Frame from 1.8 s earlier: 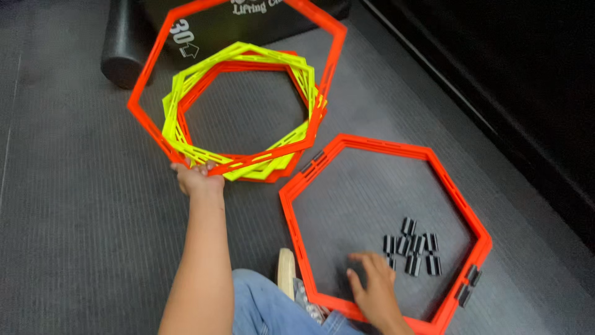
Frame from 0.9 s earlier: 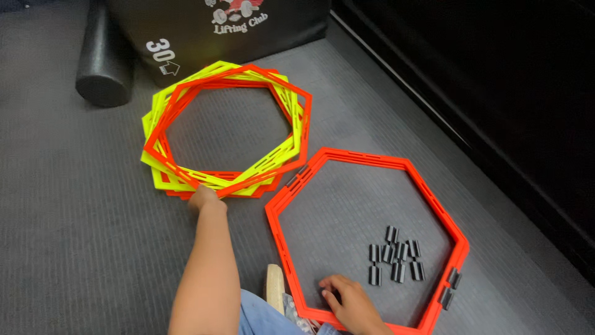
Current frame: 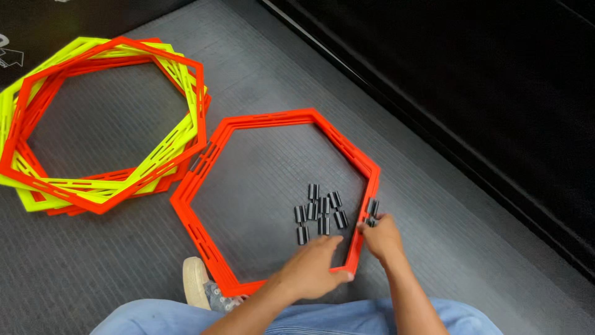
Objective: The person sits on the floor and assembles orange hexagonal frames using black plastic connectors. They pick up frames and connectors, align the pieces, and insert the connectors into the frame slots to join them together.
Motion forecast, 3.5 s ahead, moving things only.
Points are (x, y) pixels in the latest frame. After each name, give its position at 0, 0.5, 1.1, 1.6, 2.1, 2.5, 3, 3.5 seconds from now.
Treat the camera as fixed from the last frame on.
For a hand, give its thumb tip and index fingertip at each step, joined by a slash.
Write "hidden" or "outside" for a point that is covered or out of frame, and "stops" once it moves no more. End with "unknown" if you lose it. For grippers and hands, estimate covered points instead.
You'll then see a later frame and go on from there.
orange hexagonal frame: (276, 197) (297, 156) (344, 166) (374, 158) (383, 167) (338, 186) (338, 190) (345, 169)
black plastic connector: (372, 214) (364, 179) (380, 211) (386, 226) (388, 228) (374, 219) (383, 227) (386, 229)
left hand: (352, 276)/(340, 237) (362, 193)/(358, 181) (376, 227)/(379, 204) (391, 222)/(375, 208) (383, 232)/(374, 217) (410, 263)/(402, 267) (382, 266)/(381, 235) (377, 270)/(372, 248)
right hand: (360, 223)/(377, 218) (345, 217)/(354, 196) (387, 198)/(369, 187) (386, 218)/(361, 206) (389, 224)/(361, 203) (362, 227)/(345, 208) (401, 201)/(389, 220) (408, 200)/(394, 226)

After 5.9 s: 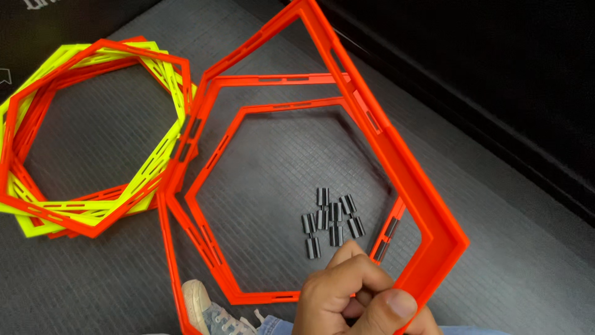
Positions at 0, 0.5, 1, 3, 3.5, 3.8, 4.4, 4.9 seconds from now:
orange hexagonal frame: (311, 186) (321, 198) (315, 197) hidden (290, 217) (291, 213) (290, 217) (307, 203)
black plastic connector: hidden hidden (397, 328) hidden hidden hidden (400, 251) (416, 226)
left hand: (411, 290)/(396, 312) (414, 284)/(402, 315) (398, 257)/(394, 284) unknown

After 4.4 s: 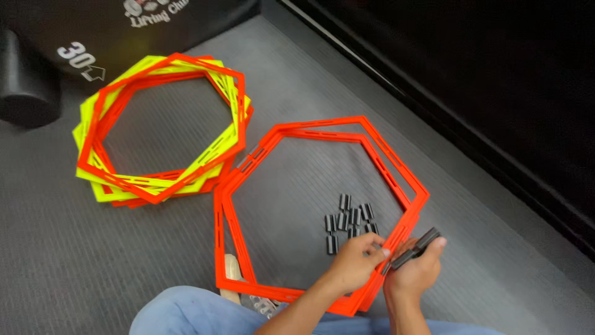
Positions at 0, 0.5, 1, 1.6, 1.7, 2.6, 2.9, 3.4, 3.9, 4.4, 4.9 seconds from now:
orange hexagonal frame: (321, 214) (333, 208) (339, 212) (349, 218) (351, 219) (367, 210) (371, 213) (399, 170) (401, 188) (263, 164) (150, 228)
orange hexagonal frame: (321, 217) (321, 217) (339, 214) (348, 220) (351, 220) (366, 211) (370, 213) (382, 212) (379, 212) (389, 210) (401, 221)
orange hexagonal frame: (321, 220) (321, 220) (338, 216) (348, 223) (351, 224) (363, 221) (363, 223) (394, 228) stops
black plastic connector: (415, 249) (429, 227) (354, 241) (357, 237) (356, 236) (356, 229) stops
black plastic connector: (250, 160) (250, 160) (259, 162) (267, 179) (270, 182) (280, 184) (283, 187) (292, 195) (289, 195) (299, 199) (310, 210)
left hand: (386, 250)/(386, 246) (413, 257)/(425, 256) (257, 189)/(240, 174) (256, 218)/(252, 216) (261, 221)/(255, 220) (273, 218)/(270, 219) (285, 206)/(281, 203) (304, 216)/(290, 213) (297, 212)/(286, 216) (297, 217)/(295, 209) (316, 229)/(314, 222)
right hand: (444, 243)/(406, 250) (448, 226)/(430, 233) (354, 238)/(356, 244) (356, 243)/(366, 225) (355, 244)/(362, 222) (328, 285)/(324, 277) (329, 288)/(327, 279) (313, 293)/(315, 280) (450, 223)/(500, 215) outside (300, 250)/(302, 236)

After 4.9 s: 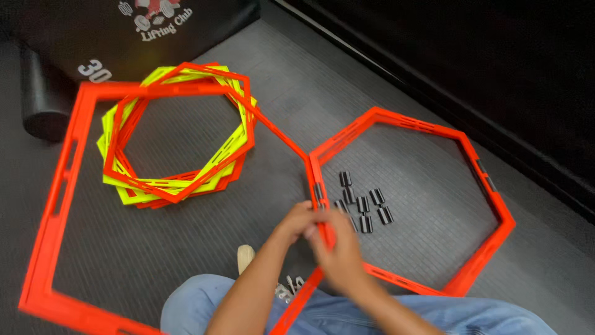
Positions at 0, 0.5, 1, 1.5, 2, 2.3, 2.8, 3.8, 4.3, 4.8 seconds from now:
orange hexagonal frame: (175, 219) (194, 246) (201, 248) (215, 253) (238, 264) (233, 259) (226, 249) (217, 259) (211, 258) (211, 269)
orange hexagonal frame: (409, 203) (422, 202) (421, 195) (420, 194) (425, 194) (424, 193) (418, 193) (429, 200) stops
black plastic connector: (320, 198) (335, 204) (336, 204) (340, 209) (350, 213) (351, 211) (347, 215) (344, 203) (340, 206) (340, 211)
left hand: (327, 216)/(325, 210) (342, 221)/(332, 213) (343, 217)/(338, 214) (336, 192)/(334, 205) (337, 195)/(336, 200) (335, 192)/(338, 194) (326, 181)/(329, 188) (325, 181)/(330, 190) (330, 190)/(329, 192) (334, 209)/(338, 214)
right hand: (312, 230)/(313, 217) (335, 196)/(333, 205) (333, 192)/(330, 213) (340, 194)/(333, 205) (345, 197)/(341, 207) (348, 190)/(340, 199) (335, 184)/(328, 196) (344, 171)/(339, 188) (343, 183)/(335, 187) (347, 203)/(340, 215)

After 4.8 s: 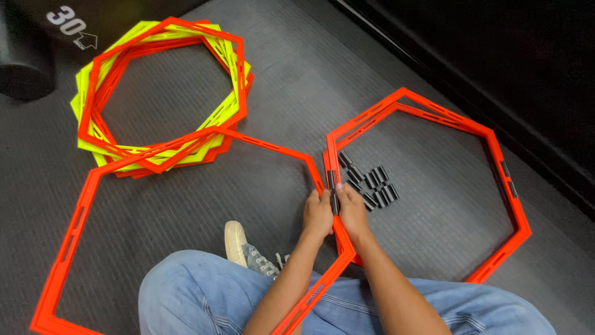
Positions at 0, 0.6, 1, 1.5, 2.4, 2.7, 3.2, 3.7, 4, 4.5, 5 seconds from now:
orange hexagonal frame: (195, 247) (191, 247) (197, 249) (170, 212) (211, 164) (222, 158) (198, 108) (140, 76) (153, 89) (165, 92) (163, 91)
orange hexagonal frame: (426, 189) (426, 188) (425, 193) (417, 198) (413, 197) (413, 197) (413, 197) (413, 197) (406, 187) (408, 192) (404, 196)
black plastic connector: (333, 193) (335, 190) (329, 191) (322, 195) (307, 203) stops
left hand: (327, 190)/(330, 196) (323, 186)/(324, 185) (334, 182)/(327, 186) (347, 203)/(341, 197) (341, 249)/(340, 232) (243, 235)/(302, 225) (231, 229)/(237, 201) (169, 118)/(171, 109) (179, 123)/(194, 124) (203, 139)/(206, 155) (323, 202)/(312, 183)
right hand: (340, 184)/(332, 197) (340, 182)/(331, 190) (333, 187)/(330, 198) (325, 200)/(321, 201) (359, 166)/(352, 170) (361, 169)/(350, 181) (364, 152)/(341, 146) (336, 185)/(332, 186) (327, 190)/(323, 194) (317, 202)/(318, 203) (318, 202)/(315, 199)

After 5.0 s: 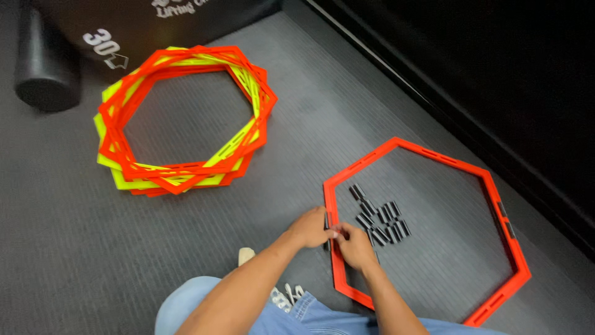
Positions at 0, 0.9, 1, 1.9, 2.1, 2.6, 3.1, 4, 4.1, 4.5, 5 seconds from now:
orange hexagonal frame: (425, 237) (423, 228) (428, 225) (451, 196) (447, 198) (440, 201) (437, 203) (450, 198) (453, 197) (449, 197) (445, 196)
orange hexagonal frame: (423, 239) (423, 239) (423, 239) (433, 209) (430, 211) (423, 214) (422, 217) (434, 209) (437, 207) (432, 208) (428, 208)
black plastic connector: (327, 232) (329, 238) (333, 239) (364, 232) (365, 232) (356, 237) (354, 228) (367, 234) (364, 231) (365, 226) (367, 231)
left hand: (340, 234)/(327, 214) (328, 223)/(321, 210) (335, 223)/(327, 208) (342, 209)/(350, 225) (344, 209)/(350, 226) (351, 208)/(349, 224) (353, 227)/(347, 217) (372, 236)/(362, 219) (366, 227)/(364, 220) (358, 217)/(356, 226) (367, 218)/(354, 236)
right hand: (333, 233)/(330, 229) (331, 230)/(326, 229) (341, 221)/(332, 223) (365, 202)/(354, 210) (368, 201)/(357, 208) (362, 196)/(356, 207) (359, 193)/(356, 202) (366, 198)/(363, 217) (371, 197)/(365, 220) (372, 197)/(367, 225) (369, 197)/(366, 227)

